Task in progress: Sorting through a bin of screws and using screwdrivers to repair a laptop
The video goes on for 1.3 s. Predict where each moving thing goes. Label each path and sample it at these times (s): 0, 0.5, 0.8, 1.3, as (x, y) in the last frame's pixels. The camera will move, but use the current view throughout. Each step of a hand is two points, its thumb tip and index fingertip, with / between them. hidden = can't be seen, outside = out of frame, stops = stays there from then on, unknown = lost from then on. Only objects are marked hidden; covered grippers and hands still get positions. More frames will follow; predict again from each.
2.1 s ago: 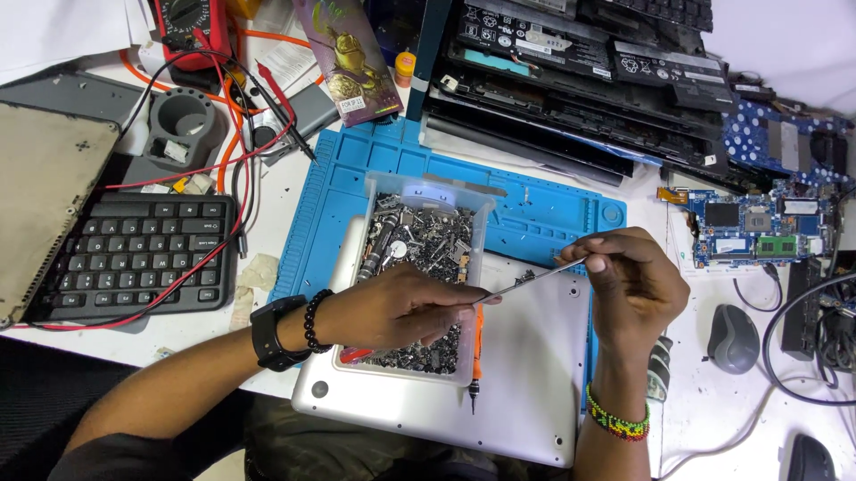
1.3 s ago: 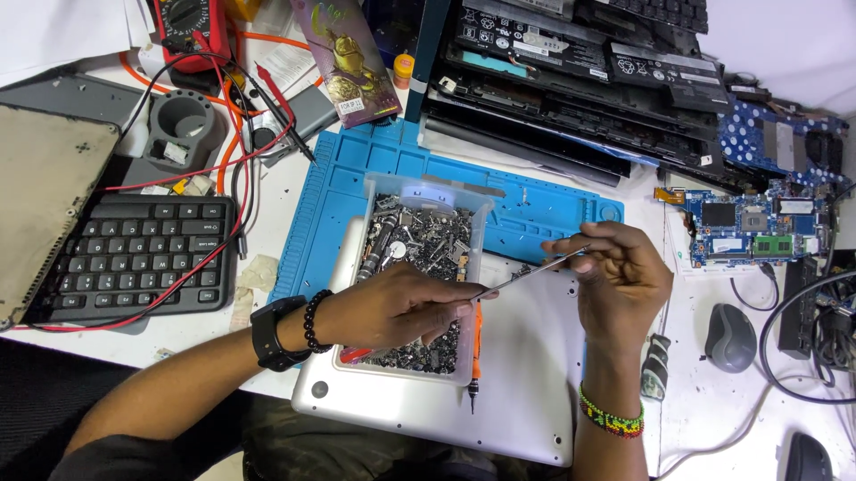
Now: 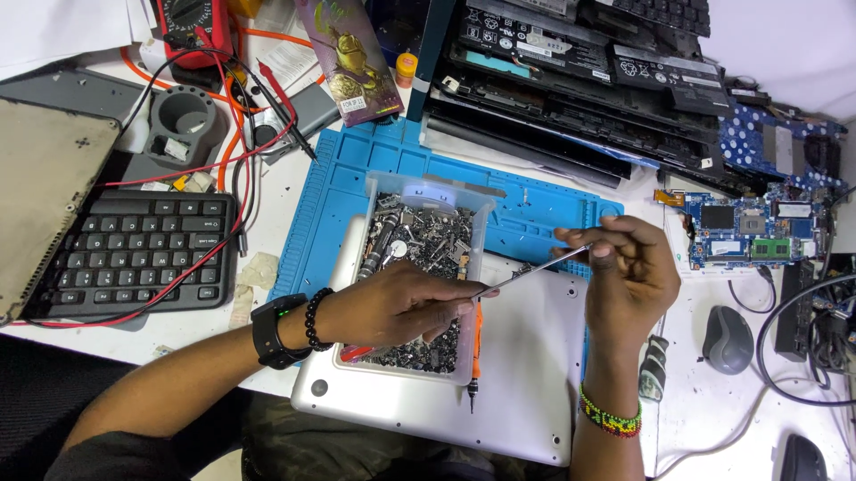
long red-handled screwdriver: (473, 297) (505, 295) (568, 357) (730, 264)
left hand: (457, 310)/(491, 288) (527, 303)/(539, 295) (591, 334)/(585, 335) (416, 166)/(413, 160)
right hand: (606, 243)/(609, 223) (476, 364)/(475, 359) (538, 418)/(538, 408) (757, 254)/(748, 260)

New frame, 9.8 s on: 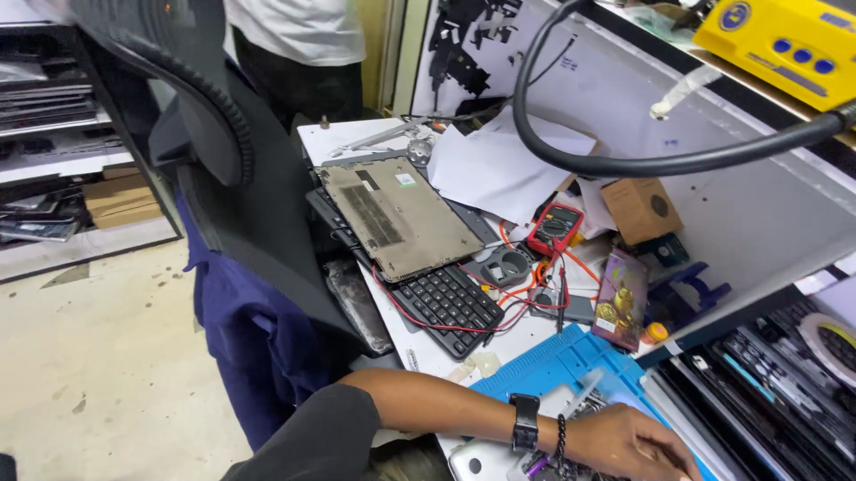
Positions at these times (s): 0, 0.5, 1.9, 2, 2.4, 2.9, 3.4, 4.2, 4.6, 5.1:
left hand: (676, 477)/(693, 473) (677, 468)/(684, 460) outside outside outside outside outside outside outside outside

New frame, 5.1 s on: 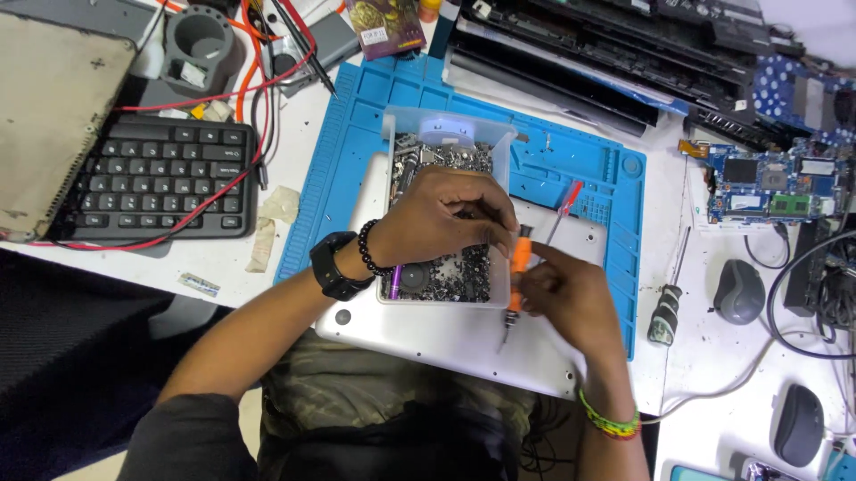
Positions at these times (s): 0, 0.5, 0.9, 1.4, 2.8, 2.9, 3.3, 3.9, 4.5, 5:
orange precision screwdriver: (516, 281) (604, 255) (612, 291) (607, 309) (681, 250) (669, 210) (603, 175) (583, 174) (578, 174) (573, 177)
left hand: (520, 246)/(516, 231) (505, 228)/(506, 209) (506, 237)/(511, 223) (509, 238)/(506, 229) (525, 263)/(551, 170) (523, 247)/(541, 194) (509, 262)/(526, 228) stops
right hand: (532, 286)/(529, 251) (605, 256)/(636, 237) (626, 299)/(654, 280) (605, 315)/(638, 313) (676, 254)/(702, 238) (672, 214)/(696, 185) (597, 179)/(612, 154) (578, 178)/(592, 157) (572, 175)/(585, 157) (563, 175)/(581, 164)

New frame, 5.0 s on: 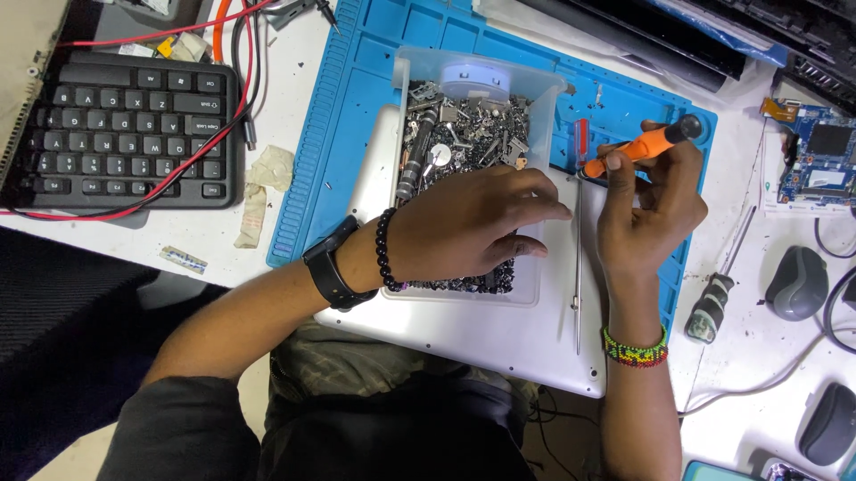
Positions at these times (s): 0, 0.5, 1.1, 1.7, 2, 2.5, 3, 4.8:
orange precision screwdriver: (637, 151) (659, 157) (761, 189) (742, 187) (738, 184) (725, 193) (736, 180) (658, 326)
left hand: (540, 254)/(561, 214) (551, 240)/(567, 208) (540, 244)/(560, 212) (543, 246)/(560, 214) (541, 247)/(560, 214) (541, 247)/(561, 215) (540, 247)/(559, 212) (536, 262)/(565, 229)
right hand: (621, 147)/(648, 132) (645, 150)/(670, 152) (764, 174)/(781, 184) (733, 172)/(756, 174) (727, 170)/(748, 174) (681, 168)/(720, 192) (713, 171)/(740, 159) (667, 318)/(646, 308)

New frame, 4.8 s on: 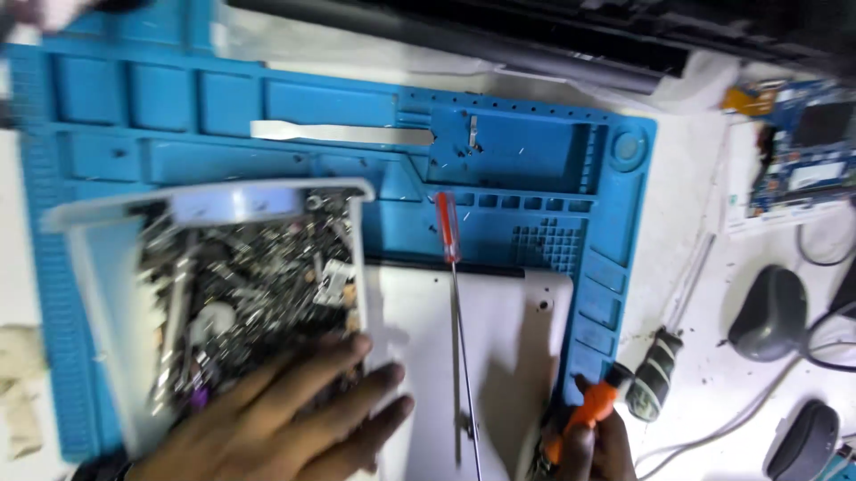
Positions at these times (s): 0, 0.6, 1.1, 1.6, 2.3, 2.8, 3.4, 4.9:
orange precision screwdriver: (583, 421) (564, 455) (579, 435) (567, 406) (575, 449) (572, 460) outside (573, 410)
left hand: (370, 467)/(409, 404) outside outside/(364, 471) outside (382, 422)/(388, 375) outside/(425, 477) outside/(421, 452) (398, 434)/(421, 369)
right hand: (588, 425)/(576, 380) (583, 464)/(554, 416) (596, 448)/(576, 394) (574, 415)/(568, 377) (575, 469)/(565, 423) (573, 479)/(565, 431) outside/(574, 449) (568, 424)/(555, 389)

